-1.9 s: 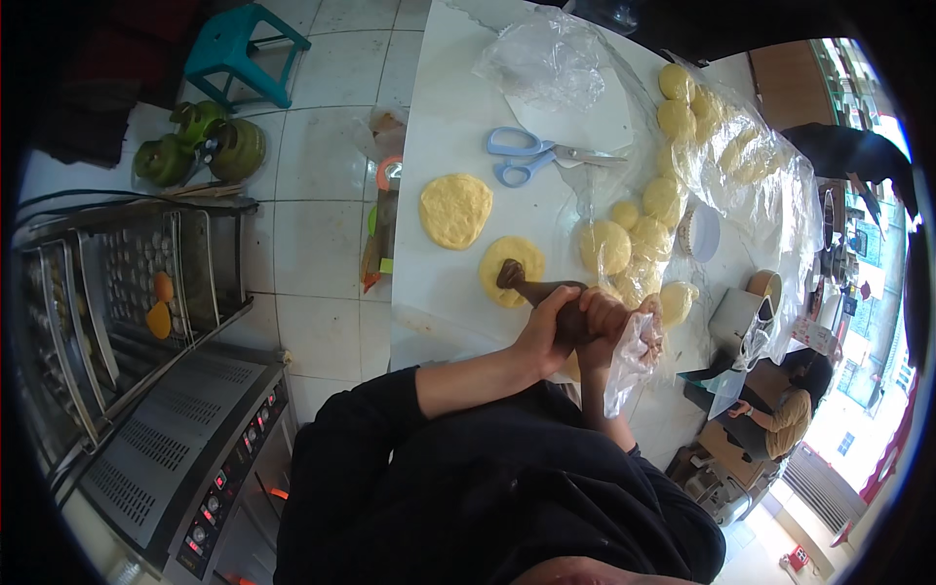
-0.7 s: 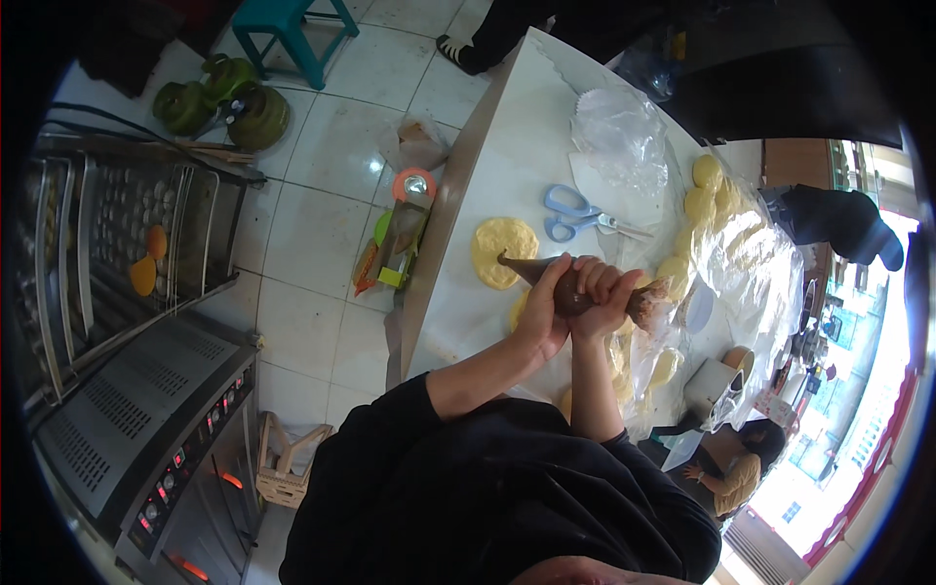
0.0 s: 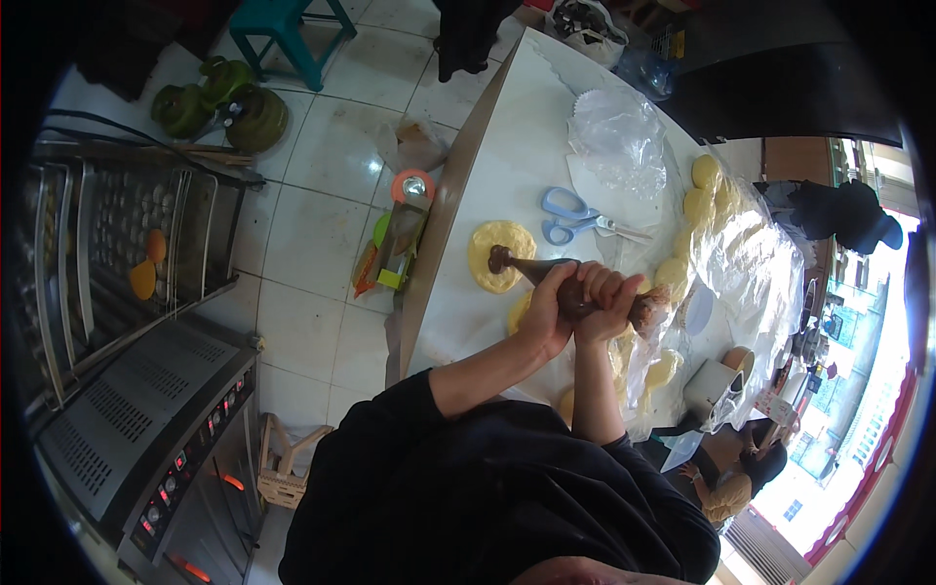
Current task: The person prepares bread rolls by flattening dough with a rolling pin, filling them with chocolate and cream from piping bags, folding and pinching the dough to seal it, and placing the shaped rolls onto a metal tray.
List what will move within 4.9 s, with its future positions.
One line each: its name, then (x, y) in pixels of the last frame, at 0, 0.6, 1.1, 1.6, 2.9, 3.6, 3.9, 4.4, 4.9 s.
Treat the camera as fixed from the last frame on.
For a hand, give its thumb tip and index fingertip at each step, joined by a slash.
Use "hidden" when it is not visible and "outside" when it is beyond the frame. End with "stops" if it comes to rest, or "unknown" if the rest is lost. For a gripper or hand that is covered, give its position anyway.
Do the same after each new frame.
chocolate piping bag: (570, 292) (551, 309) (619, 245) (609, 190) (631, 205) stops
cream piping bag: (663, 367) (663, 367) (663, 367) (651, 350) (604, 364) (531, 317) (515, 326) (520, 326) (559, 350)
left hand: (569, 259)/(576, 271) (551, 277)/(557, 294) (637, 248)/(631, 234) (615, 205)/(616, 173) (605, 330)/(616, 331) (520, 272)/(523, 271) (505, 283)/(508, 282) (512, 288)/(511, 286) (550, 315)/(557, 313)
right hand: (646, 275)/(608, 304) (623, 295)/(588, 322) (614, 341)/(630, 317) (639, 365)/(648, 365) (662, 369)/(622, 376) (655, 542)/(646, 550) (640, 552)/(643, 565) (639, 485)/(646, 484) (608, 392)/(608, 371)

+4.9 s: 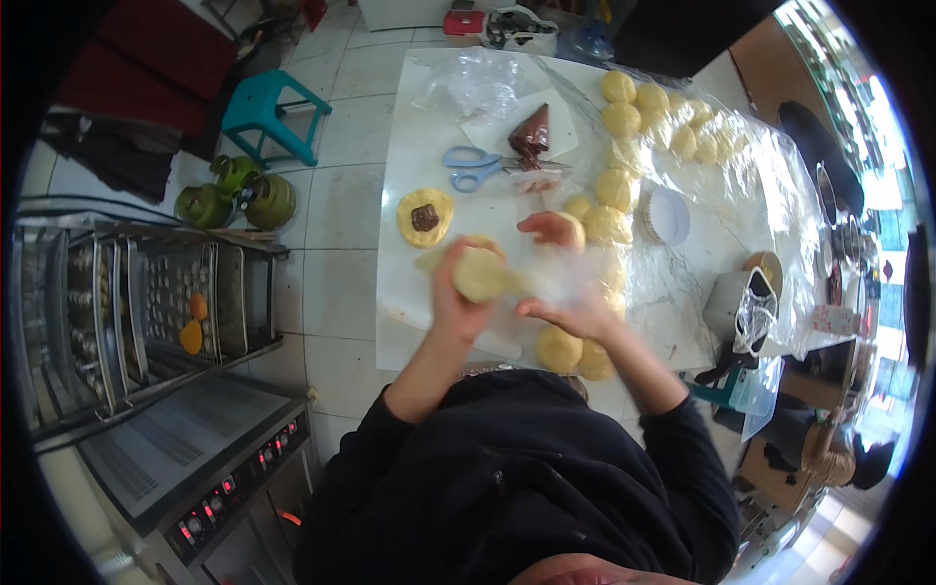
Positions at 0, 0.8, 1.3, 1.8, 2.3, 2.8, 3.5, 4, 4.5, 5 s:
cream piping bag: (480, 273) (523, 278) (524, 283) (526, 252) (463, 227) (468, 231) (542, 164) (546, 169) (485, 161) (469, 168)
yellow dough piece with filling: (484, 244) (484, 244) (484, 244) (484, 244) (484, 244) (484, 244) (484, 244) (484, 244) (484, 244) (482, 268)
left hand: (465, 247)/(474, 245) (528, 251)/(534, 270) (527, 257)/(535, 272) (529, 223)/(540, 228) (485, 206)/(494, 224) (490, 212)/(494, 228) (444, 236)/(438, 210) (406, 255)/(388, 210) (446, 288)/(443, 227) (465, 287)/(475, 232)
right hand: (511, 283)/(521, 272) (603, 266)/(574, 299) (601, 266)/(575, 300) (619, 245)/(585, 266) (542, 214)/(522, 247) (556, 216)/(529, 245) (608, 157)/(580, 150) (611, 152)/(589, 156) (523, 176)/(522, 166) (525, 258)/(509, 227)

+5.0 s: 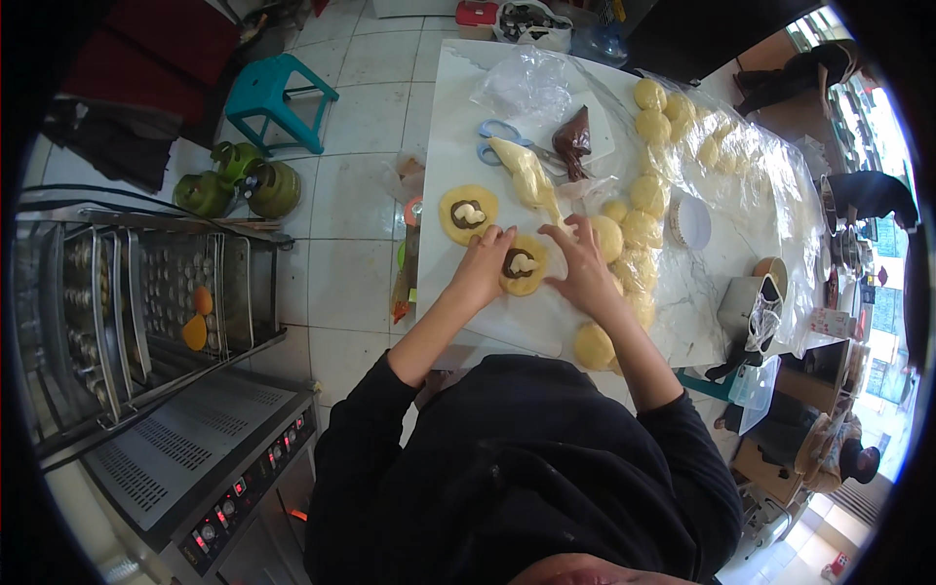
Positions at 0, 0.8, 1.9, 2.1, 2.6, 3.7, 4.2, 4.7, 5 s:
yellow dough piece with filling: (521, 265) (523, 265) (516, 275) (515, 270) (520, 276) (517, 273) (517, 294) (520, 287) (520, 283)
left hand: (500, 283)/(512, 228) (507, 280)/(510, 237) (515, 283)/(507, 250) (517, 280)/(502, 241) (514, 287)/(520, 262) (491, 265)/(489, 243) (493, 270)/(526, 278) (511, 289)/(515, 249) (508, 283)/(521, 256)
right hand: (566, 257)/(552, 225) (533, 279)/(538, 241) (534, 282)/(526, 256) (537, 280)/(531, 252) (535, 288)/(528, 271) (537, 270)/(532, 261) (541, 286)/(533, 272) (545, 286)/(544, 272) (546, 283)/(543, 267)

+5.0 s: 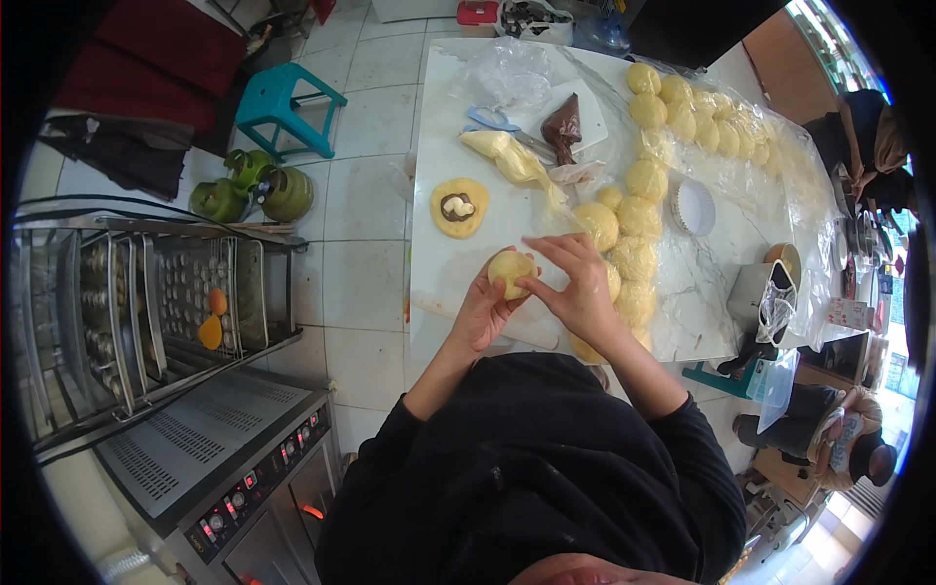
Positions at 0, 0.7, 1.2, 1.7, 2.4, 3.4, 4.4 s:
yellow dough piece with filling: (510, 273) (511, 276) (507, 276) (489, 274) (499, 272) stops
left hand: (497, 273)/(514, 247) (490, 263)/(511, 242) (490, 275)/(499, 239) (482, 277)/(491, 246) (451, 237)/(443, 187) (456, 232)/(453, 203) (464, 219)/(459, 191)
right hand: (534, 272)/(530, 257) (526, 276)/(523, 264) (523, 283)/(521, 271) (509, 280)/(513, 266) (478, 229)/(488, 173) (493, 221)/(483, 196) (485, 220)/(479, 206)

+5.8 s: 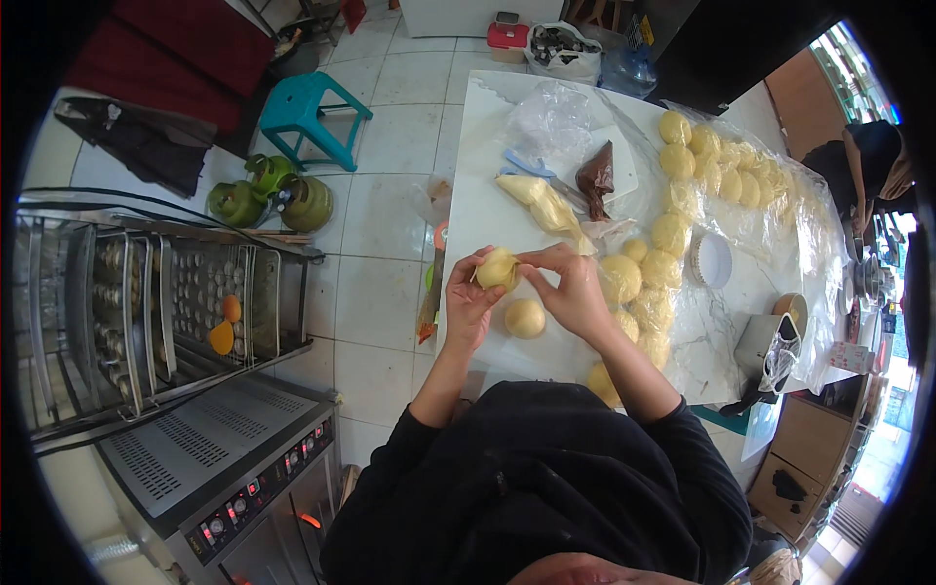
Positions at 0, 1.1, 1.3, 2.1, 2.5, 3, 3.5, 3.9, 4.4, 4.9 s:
blue-handled scissors: (548, 174) (548, 174) (548, 174) (548, 174) (548, 174) (548, 174) (548, 174) (516, 158) (519, 244) (510, 245)
left hand: (505, 289)/(484, 256) (485, 273)/(492, 243) (499, 285)/(489, 247) (487, 271)/(494, 242) (492, 278)/(494, 244) (492, 282)/(489, 253) (516, 262)/(513, 245) (520, 269)/(518, 238) (514, 279)/(496, 239) (511, 277)/(496, 243)
right hand: (519, 273)/(524, 260) (522, 273)/(522, 251) (526, 273)/(527, 256) (519, 280)/(518, 260) (524, 271)/(522, 257) (514, 258)/(516, 243) (515, 176)/(512, 151) (515, 159)/(518, 139) (557, 313)/(565, 241) (546, 317)/(549, 254)

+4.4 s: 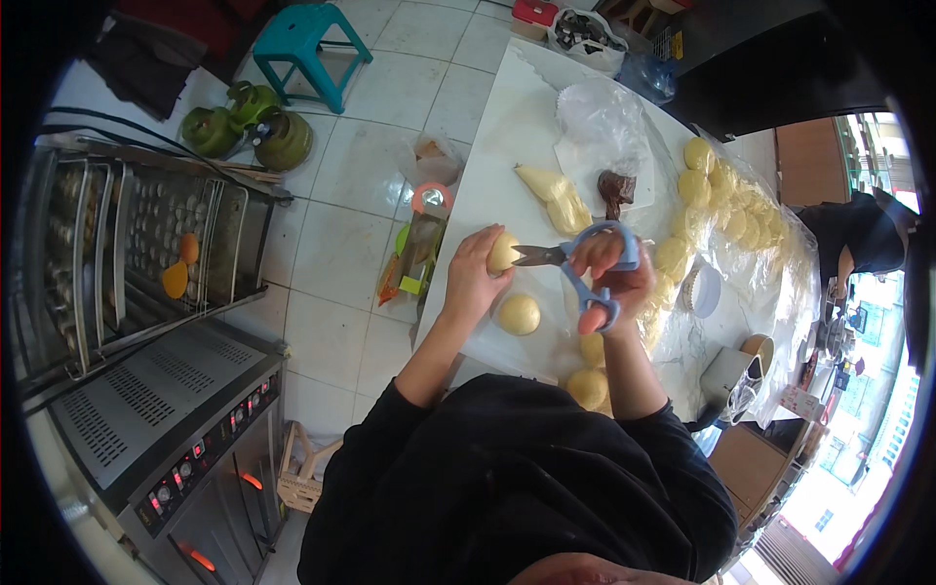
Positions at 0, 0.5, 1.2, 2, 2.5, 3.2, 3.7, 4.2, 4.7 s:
yellow dough piece with filling: (500, 253) (499, 253) (496, 251) (496, 251) (496, 251) (595, 380) (537, 373) (520, 373) (523, 366)
blue-handled scissors: (567, 256) (556, 253) (579, 328) (472, 146) (518, 195) stops
metal baking tray: hidden hidden hidden hidden hidden (516, 338) (497, 362) stops
left hand: (510, 268)/(501, 223) (507, 265)/(500, 227) (523, 333)/(521, 286) (430, 321)/(429, 289) (338, 349)/(338, 320) (475, 338)/(463, 328) (474, 392)/(468, 385) (462, 414)/(459, 408) (467, 413)/(462, 405)
right hand: (584, 332)/(600, 255) (572, 335)/(579, 264) (611, 416)/(611, 332) (463, 134)/(475, 118) (506, 257)/(492, 213) (592, 405)/(594, 345) (530, 387)/(525, 368) (514, 389)/(506, 367) (556, 309)/(519, 284)

